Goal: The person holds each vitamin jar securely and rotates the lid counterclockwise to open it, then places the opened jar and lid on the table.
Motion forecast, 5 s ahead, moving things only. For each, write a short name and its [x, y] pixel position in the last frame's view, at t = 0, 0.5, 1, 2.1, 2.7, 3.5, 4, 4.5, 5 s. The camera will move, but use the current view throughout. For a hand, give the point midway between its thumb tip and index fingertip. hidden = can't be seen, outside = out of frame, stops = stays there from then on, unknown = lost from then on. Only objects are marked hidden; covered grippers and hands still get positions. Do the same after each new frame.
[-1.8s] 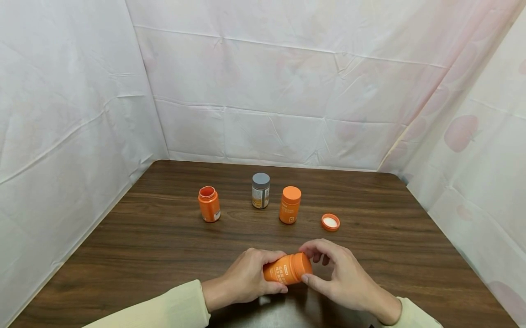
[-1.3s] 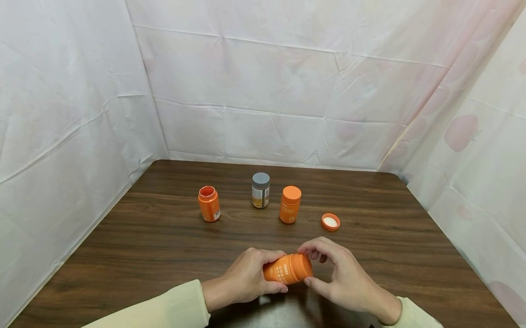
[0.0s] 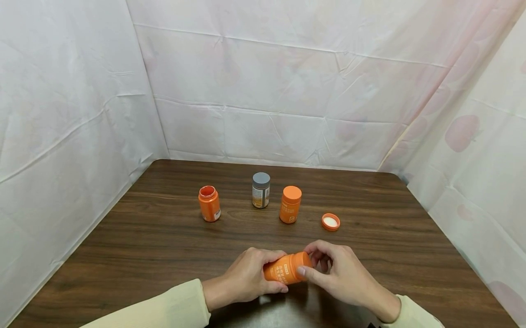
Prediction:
orange vitamin jar: [282, 270] [282, 269] [282, 267] [281, 263] [277, 254] [269, 247] stops
orange jar lid: [303, 263] [308, 260] [313, 261] [320, 253] [330, 241] [345, 229] [349, 224] stops
left hand: [290, 280] [289, 279] [288, 278] [286, 273] [281, 259] [273, 253] stops
right hand: [300, 266] [305, 266] [312, 267] [322, 258] [333, 246] [348, 232] [352, 227] stops

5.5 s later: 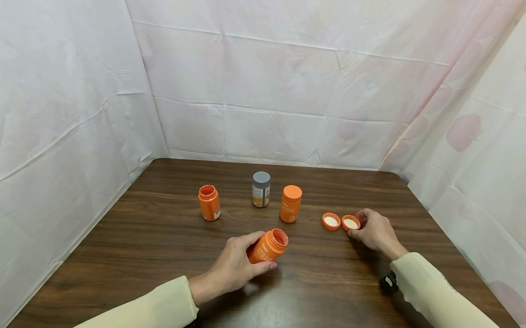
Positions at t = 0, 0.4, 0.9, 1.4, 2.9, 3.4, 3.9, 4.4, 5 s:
orange vitamin jar: [269, 246] [261, 241] [245, 235] [232, 228] [204, 219] stops
left hand: [272, 253] [266, 248] [248, 240] [234, 233] [203, 222] [204, 224] [203, 218] [210, 203] [243, 205]
right hand: [354, 228] [354, 222] [346, 220] [332, 227] [312, 252] stops

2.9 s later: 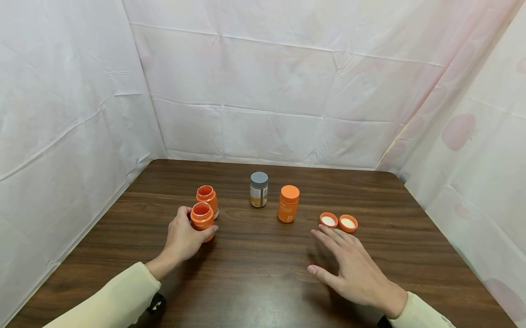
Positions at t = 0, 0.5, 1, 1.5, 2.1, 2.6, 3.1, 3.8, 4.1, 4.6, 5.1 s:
left hand: [201, 222] [202, 224] [201, 218] [208, 203] [241, 205] [249, 203] [252, 198] [254, 191] [254, 188] [257, 186] [258, 185]
right hand: [310, 251] [310, 253] [311, 253] [313, 252] [312, 252] [310, 254] [309, 257] [305, 260] stops

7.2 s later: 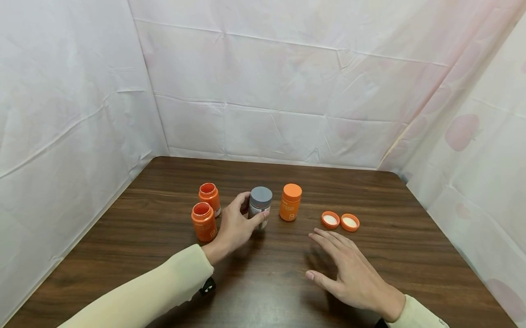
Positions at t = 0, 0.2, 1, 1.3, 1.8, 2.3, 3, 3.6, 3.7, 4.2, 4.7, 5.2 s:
gray vitamin jar with gray lid: [260, 207] [260, 211] [262, 224] [265, 229] [269, 238] [275, 246] [285, 256] [291, 263] stops
left hand: [260, 204] [261, 208] [264, 223] [266, 228] [273, 239] [278, 249] [289, 261] [296, 268] [296, 268] [296, 269] [294, 274] [295, 278]
right hand: [307, 255] [308, 254] [309, 254] [309, 253] [310, 253] [306, 254] [304, 254] [300, 257] [299, 258] [298, 262] stops

